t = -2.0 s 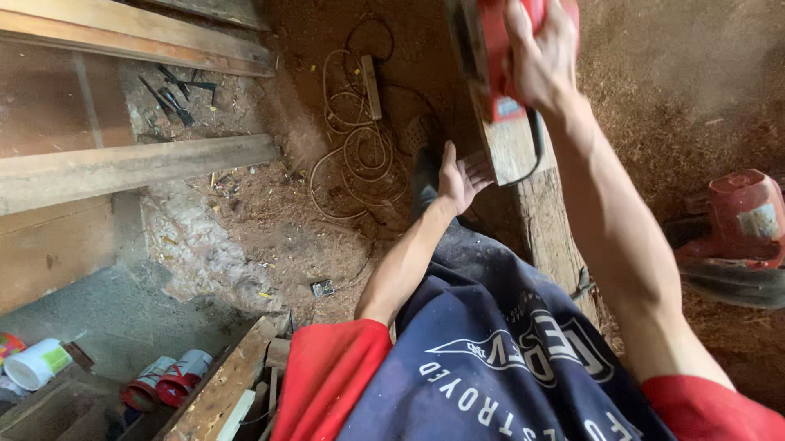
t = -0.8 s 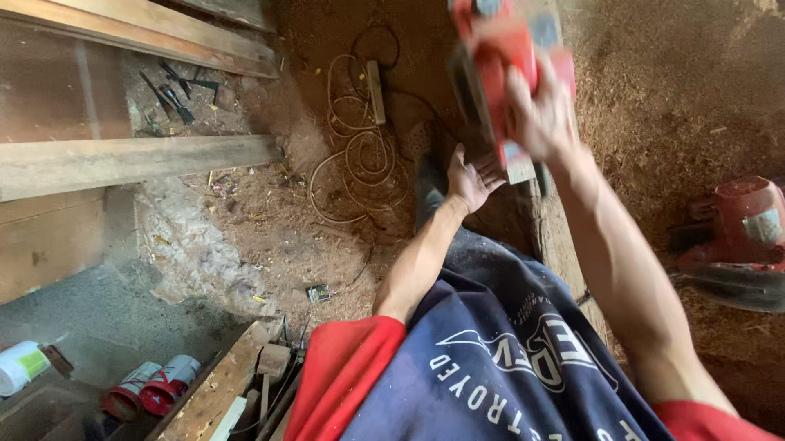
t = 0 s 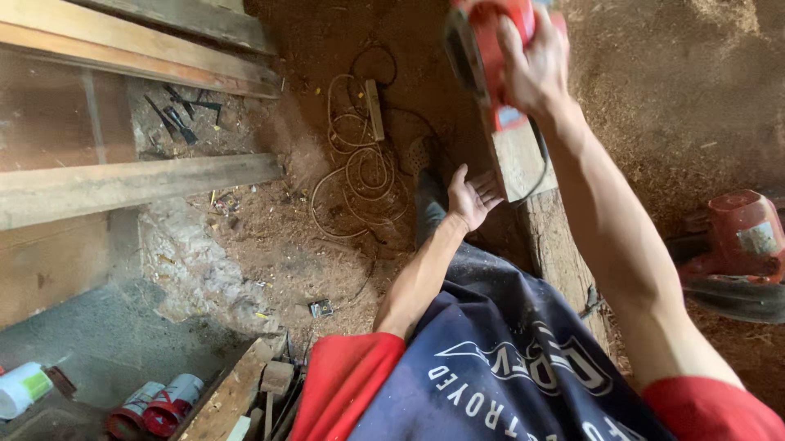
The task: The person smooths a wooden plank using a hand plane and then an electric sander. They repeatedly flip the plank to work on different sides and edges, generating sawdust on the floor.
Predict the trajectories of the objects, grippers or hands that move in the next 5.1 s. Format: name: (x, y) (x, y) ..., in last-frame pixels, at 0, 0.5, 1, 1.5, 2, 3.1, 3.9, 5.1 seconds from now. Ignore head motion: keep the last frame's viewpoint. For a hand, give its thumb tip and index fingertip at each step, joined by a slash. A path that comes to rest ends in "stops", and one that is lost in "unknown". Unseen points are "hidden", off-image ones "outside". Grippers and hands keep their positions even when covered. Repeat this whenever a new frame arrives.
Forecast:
red electric planer: (500, 37) (564, 190) (537, 93) (572, 200) (640, 229) (613, 220) (605, 225) (545, 204)
thick pale wooden plank: (518, 147) (502, 66) (497, 82) (504, 50) (484, 35) outside outside (537, 83)
left hand: (463, 166)/(495, 172) (469, 166)/(493, 173) (457, 163)/(487, 172) (471, 165)/(496, 171) (488, 181)/(495, 173) (481, 107)/(670, 18) (686, 79)/outside (471, 150)/(514, 157)
right hand: (504, 26)/(510, 23) (568, 210)/(580, 181) (541, 98)/(552, 70) (598, 208)/(572, 198) (626, 237)/(622, 231) (595, 225)/(596, 220) (593, 227)/(594, 225) (541, 228)/(547, 226)

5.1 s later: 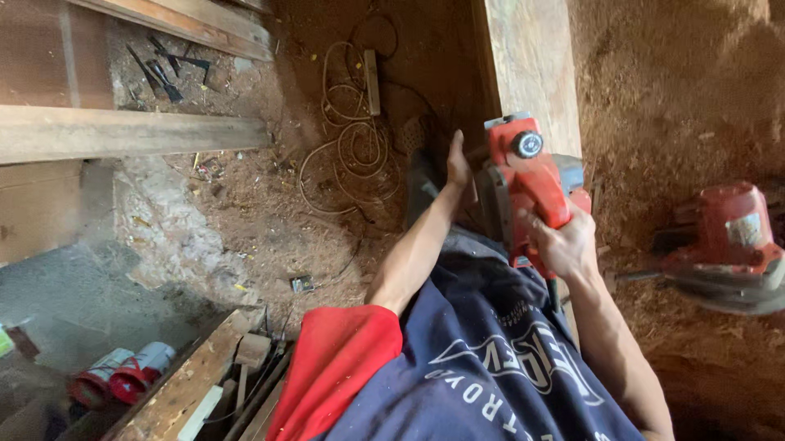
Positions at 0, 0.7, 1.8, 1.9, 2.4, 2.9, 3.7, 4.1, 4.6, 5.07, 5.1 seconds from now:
red electric planer: (530, 190) outside (524, 114) (517, 73) outside (547, 138) (563, 63) (578, 199) outside outside outside
thick pale wooden plank: (530, 67) (521, 82) (522, 15) outside (511, 82) (523, 45) (497, 48) (486, 43) (498, 67) (505, 91) (502, 94)
left hand: (458, 132)/(500, 143) (467, 156)/(501, 170) (463, 148)/(499, 154) (466, 151)/(501, 162) (466, 156)/(500, 168) (462, 148)/(498, 157) (469, 109)/(475, 108) (466, 103)/(466, 124) (468, 109)/(475, 127) (472, 99)/(470, 108) (472, 99)/(468, 107)
right hand: (524, 214)/(531, 213) outside (536, 131)/(560, 96) (530, 80)/(555, 45) outside (557, 158)/(572, 121) (570, 61)/(587, 23) (586, 226)/(602, 193) outside outside outside

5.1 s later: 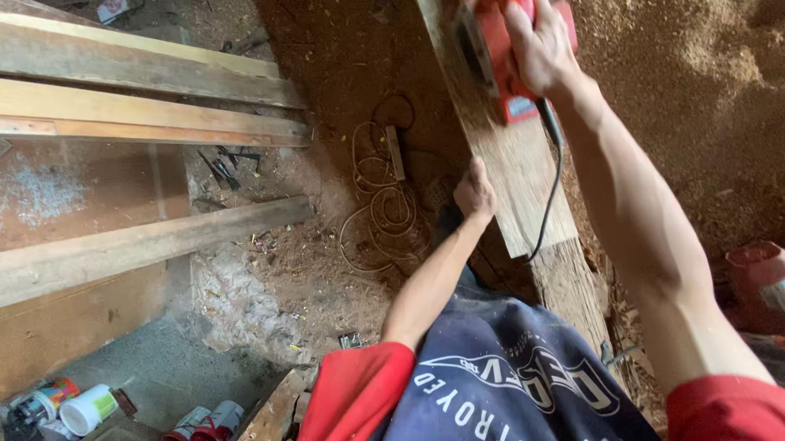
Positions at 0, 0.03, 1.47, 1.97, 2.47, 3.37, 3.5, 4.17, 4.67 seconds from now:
red electric planer: (505, 39) (512, 51) outside (548, 139) (554, 166) (537, 202) (517, 149) (468, 12) (551, 254)
thick pale wooden plank: (509, 147) (507, 150) (500, 124) (485, 90) (489, 80) (499, 95) (488, 59) (507, 123) (519, 127)
left hand: (476, 158)/(479, 163) (476, 158)/(478, 162) (476, 159)/(481, 169) (478, 157)/(481, 163) (479, 154)/(481, 162) (483, 213)/(502, 210) (495, 220)/(503, 218) (489, 213)/(501, 211) (475, 202)/(504, 205)
right hand: (510, 21)/(513, 18) (513, 43)/(514, 28) outside (562, 149)/(563, 118) (572, 181)/(574, 145) (545, 226)/(560, 195) (517, 160)/(539, 125) outside (563, 292)/(570, 253)

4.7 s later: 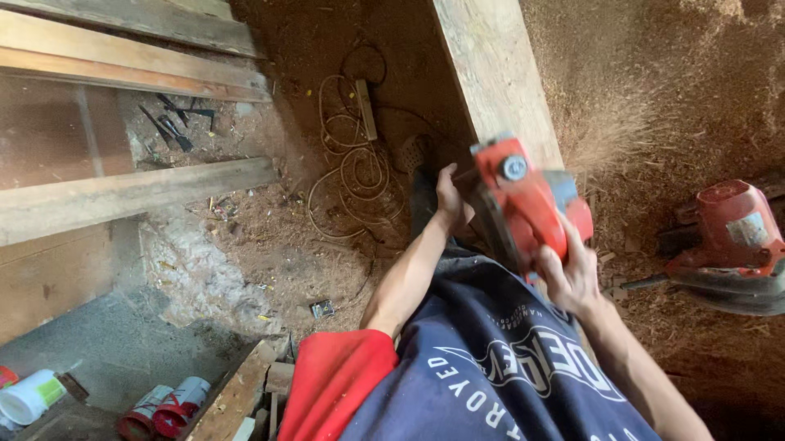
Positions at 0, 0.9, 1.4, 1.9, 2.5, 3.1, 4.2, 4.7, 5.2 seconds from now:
red electric planer: (532, 208) outside outside (547, 177) (612, 255) (596, 240) (595, 243) (596, 249) (584, 241)
thick pale wooden plank: (497, 80) (492, 110) (473, 73) (467, 22) (444, 68) (522, 80) (581, 62) (528, 52) outside
left hand: (453, 162)/(482, 164) (475, 193)/(469, 196) (460, 191)/(476, 188) (450, 178)/(468, 177) (448, 197)/(460, 189) (370, 213)/(535, 208) (319, 250)/(503, 95) (288, 260)/(429, 102) (597, 123)/(767, 23)
right hand: (545, 246)/(552, 206) outside outside (544, 213)/(535, 179) (627, 297)/(625, 244) (580, 252)/(581, 237) (575, 255)/(580, 241) (576, 262)/(578, 246) (567, 254)/(568, 239)

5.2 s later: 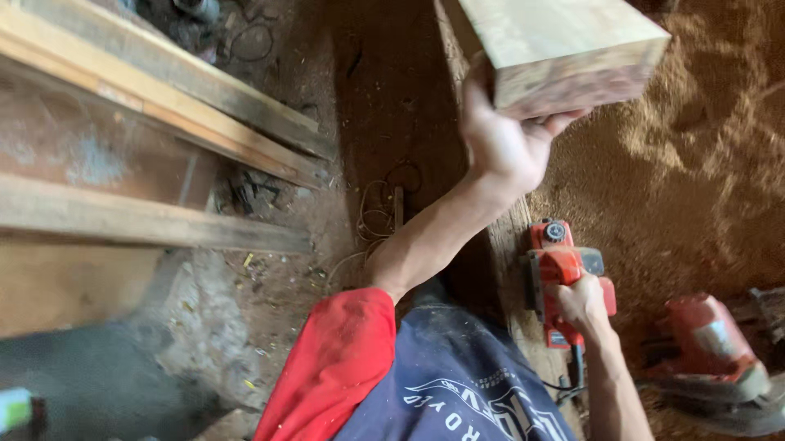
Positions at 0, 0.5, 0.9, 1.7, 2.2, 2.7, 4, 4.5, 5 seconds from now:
red electric planer: (564, 277) (564, 272) (591, 283) (519, 216) (473, 94) (466, 76) (478, 107) (512, 232) (482, 131)
thick pale wooden plank: (558, 39) (549, 17) (483, 138) (479, 159) (484, 177) (486, 175) (503, 209) (493, 175) (505, 211)
left hand: (485, 63)/(542, 42) (484, 39)/(535, 15) (484, 196)/(493, 201) (469, 202)/(473, 212) (470, 217)/(475, 228) (469, 213)/(473, 222) (466, 212)/(475, 224) (461, 224)/(489, 232) (461, 228)/(488, 234)
right hand: (550, 286)/(553, 277) (552, 281)/(555, 276) (582, 287)/(583, 279) (512, 228)/(514, 228) (468, 85)/(472, 89) (470, 61)/(472, 58) (479, 107)/(478, 87) (519, 253)/(522, 245) (494, 135)/(484, 108)

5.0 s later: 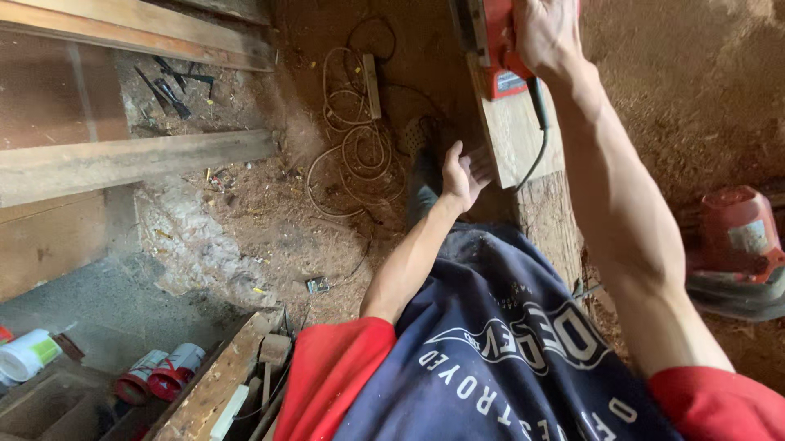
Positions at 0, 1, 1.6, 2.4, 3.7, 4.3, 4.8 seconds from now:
red electric planer: (505, 20) outside outside (570, 210) (567, 222) (584, 224) (581, 226)
thick pale wooden plank: (515, 116) (508, 114) (484, 53) outside outside (454, 41) (435, 12)
left hand: (457, 145)/(491, 147) (510, 181)/(505, 172) (513, 188)/(486, 197) (491, 172)/(492, 170) (448, 72)/(624, 25) (472, 204)/(425, 170) (474, 207)/(433, 183)
right hand: (523, 24)/outside (470, 4)/outside outside (576, 233)/(573, 204) (556, 236)/(560, 227) (566, 243)/(573, 229) (569, 246)/(570, 237)

